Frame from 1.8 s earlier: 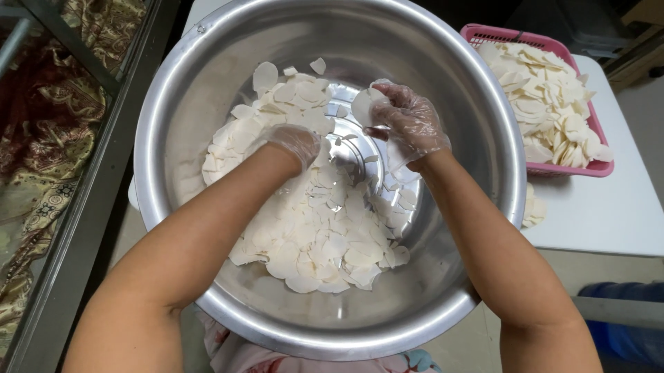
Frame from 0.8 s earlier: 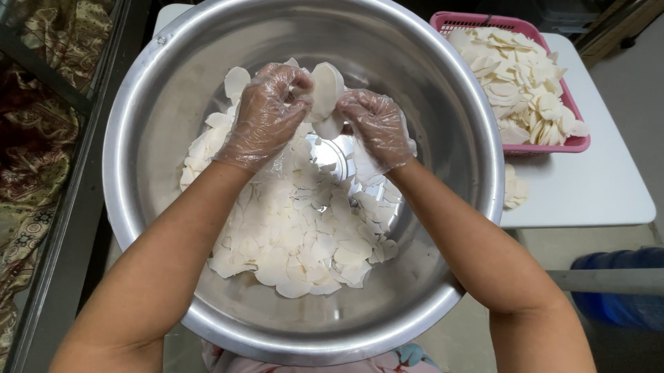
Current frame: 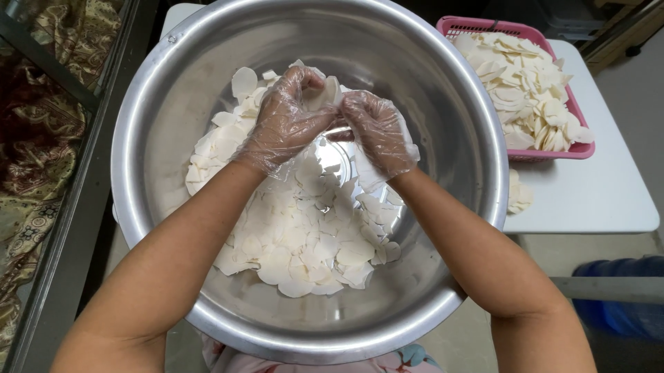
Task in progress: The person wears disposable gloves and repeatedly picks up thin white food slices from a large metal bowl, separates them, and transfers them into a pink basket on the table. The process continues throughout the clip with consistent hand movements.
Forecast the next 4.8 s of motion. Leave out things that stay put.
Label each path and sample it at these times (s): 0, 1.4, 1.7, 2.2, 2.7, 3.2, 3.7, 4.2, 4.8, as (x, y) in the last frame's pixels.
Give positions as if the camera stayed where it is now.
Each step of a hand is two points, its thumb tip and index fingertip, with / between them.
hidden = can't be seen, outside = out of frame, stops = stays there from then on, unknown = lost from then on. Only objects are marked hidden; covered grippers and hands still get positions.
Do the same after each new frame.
small stack of white slices: hidden (355, 91) (362, 88) (352, 117) (369, 142) (380, 153) (384, 128) (384, 142) (377, 130)
large oval white slice: (323, 95) (303, 64) (309, 79) (308, 89) (317, 89) (325, 89) (335, 88) (363, 94) (366, 98)
left hand: (341, 100)/(322, 89) (295, 68)/(294, 50) (316, 82)/(312, 72) (311, 102)/(332, 61) (343, 176)/(361, 118) (364, 184)/(371, 134) (313, 80)/(325, 68) (337, 117)/(350, 106) (366, 129)/(354, 112)
right hand: (341, 102)/(334, 109) (356, 106)/(368, 77) (358, 106)/(374, 69) (354, 146)/(351, 109) (361, 181)/(369, 93) (369, 208)/(391, 93) (389, 151)/(403, 84) (397, 146)/(406, 134) (404, 127)/(396, 136)

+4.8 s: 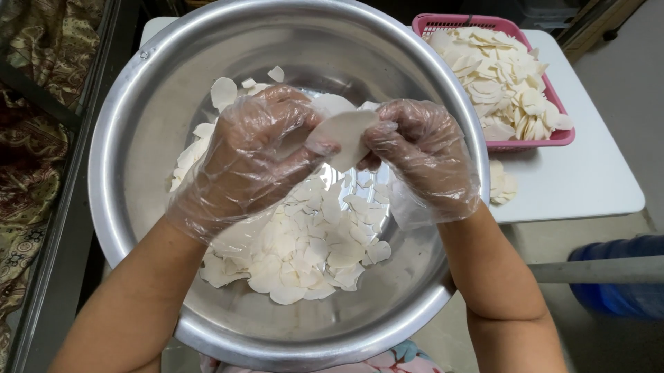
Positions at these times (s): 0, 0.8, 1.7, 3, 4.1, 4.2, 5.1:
small stack of white slices: (343, 138) (353, 151) (357, 137) hidden hidden hidden hidden
large oval white slice: (330, 107) hidden (335, 118) (361, 126) hidden hidden hidden
left hand: (332, 137)/(319, 121) (325, 133)/(330, 125) (341, 143)/(327, 135) (334, 116)/(357, 117) (286, 66)/(280, 20) (268, 65)/(268, 17) (262, 138)/(273, 124)
right hand: (369, 133)/(364, 142) (369, 157)/(376, 139) (363, 140)/(366, 134) (424, 142)/(426, 97) (390, 63)/(390, 48) (339, 118)/(334, 104) (322, 131)/(315, 128)

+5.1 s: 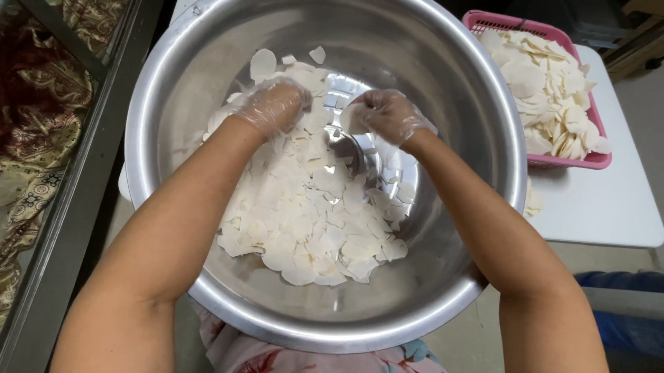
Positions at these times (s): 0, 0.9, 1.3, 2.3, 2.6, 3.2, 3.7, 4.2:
handful of white slices: (354, 118) (378, 99) (365, 109) (367, 102) (368, 104) (347, 111) (358, 100) (357, 104)
left hand: (294, 113)/(306, 101) (318, 126)/(316, 129) (324, 96)/(328, 102) (319, 141)/(316, 140) (326, 119)/(327, 117) (306, 99)/(308, 103) (237, 99)/(233, 105) (242, 118)/(240, 117)
right hand: (359, 114)/(351, 110) (379, 96)/(370, 84) (364, 112)/(354, 94) (366, 102)/(362, 84) (366, 105)/(363, 86) (349, 118)/(345, 98) (364, 103)/(360, 86) (360, 104)/(357, 88)

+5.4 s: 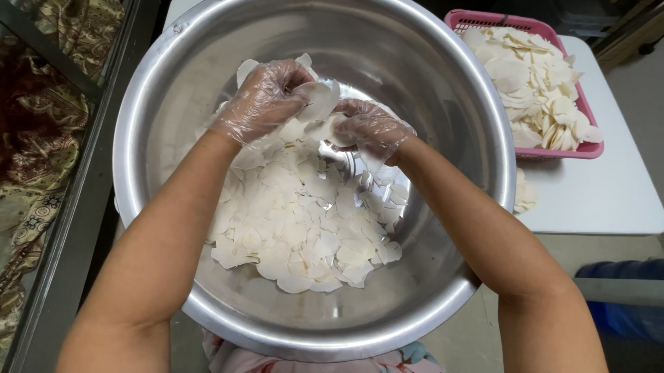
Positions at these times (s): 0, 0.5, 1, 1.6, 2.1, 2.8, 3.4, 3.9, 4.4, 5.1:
handful of white slices: (332, 130) (337, 117) (334, 113) (335, 114) (331, 125) (334, 116) (355, 95) (350, 103) (346, 111) (325, 116)
left hand: (311, 89)/(311, 97) (325, 115)/(332, 109) (253, 107)/(256, 107) (247, 116)/(246, 116) (283, 99)/(282, 110) (165, 7)/(175, 22) (134, 61)/(126, 65) (240, 82)/(243, 86) (251, 109)/(257, 109) (312, 91)/(322, 86)
right hand: (333, 128)/(328, 114) (360, 92)/(324, 87) (344, 118)/(342, 91) (342, 113)/(337, 90) (334, 111)/(326, 99) (336, 104)/(340, 106) (363, 93)/(368, 79) (358, 95)/(350, 77) (357, 104)/(348, 85) (331, 108)/(327, 104)

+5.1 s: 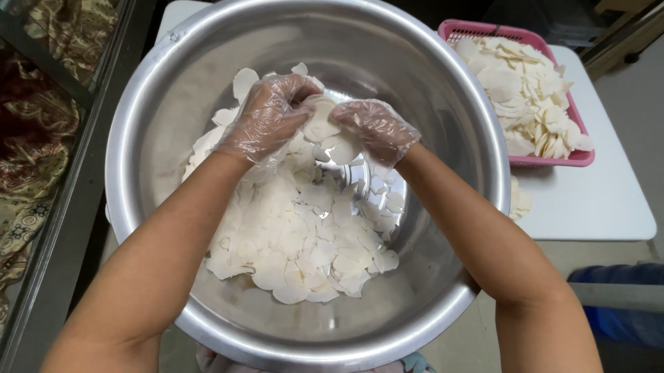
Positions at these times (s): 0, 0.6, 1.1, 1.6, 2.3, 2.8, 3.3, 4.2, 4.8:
handful of white slices: (326, 124) (330, 129) (340, 94) (334, 97) (338, 120) (337, 108) (340, 118) (337, 102) hidden
left hand: (314, 99)/(324, 94) (324, 118)/(323, 111) (286, 92)/(292, 76) (143, 105)/(117, 87) (327, 115)/(338, 95) (329, 102)/(318, 114) (322, 110)/(325, 117) (321, 86)/(322, 78) (306, 67)/(309, 65)
right hand: (332, 116)/(328, 112) (322, 110)/(325, 110) (355, 93)/(351, 92) (346, 99)/(351, 86) (343, 107)/(345, 107) (345, 97)/(345, 97) (341, 109)/(340, 107) (341, 104)/(342, 93) (553, 61)/(532, 49)

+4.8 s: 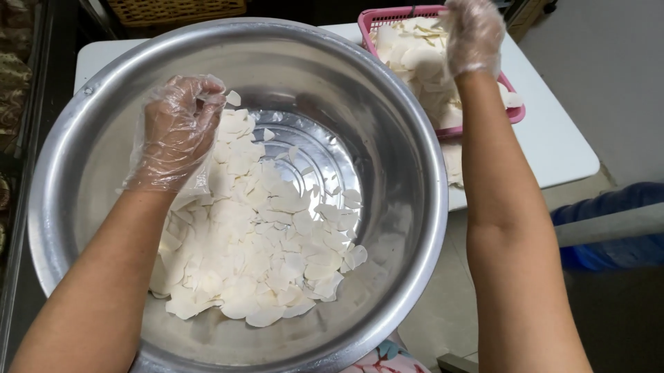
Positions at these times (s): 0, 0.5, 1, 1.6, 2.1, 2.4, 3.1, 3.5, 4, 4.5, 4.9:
bunch of thin white slices: hidden hidden hidden (263, 154) (243, 133) (240, 134) (243, 132) (193, 104) (216, 118) (253, 149) (231, 131)
left hand: (214, 93)/(218, 91) (210, 90)/(221, 94) (201, 95)/(209, 96) (267, 165)/(254, 133) (240, 129)/(237, 124) (239, 130)/(232, 131) (245, 126)/(241, 117) (193, 105)/(186, 91) (220, 120)/(215, 109) (245, 135)/(251, 134) (229, 131)/(229, 118)
right hand: (460, 32)/(438, 26) (336, 63)/(330, 59) (290, 208)/(276, 186) (272, 163)/(262, 145) (280, 219)/(270, 197) (275, 203)/(278, 197) (270, 138)/(259, 114) (274, 188)/(270, 180) (277, 183)/(274, 185) (264, 148)/(260, 131) (267, 166)/(263, 166)

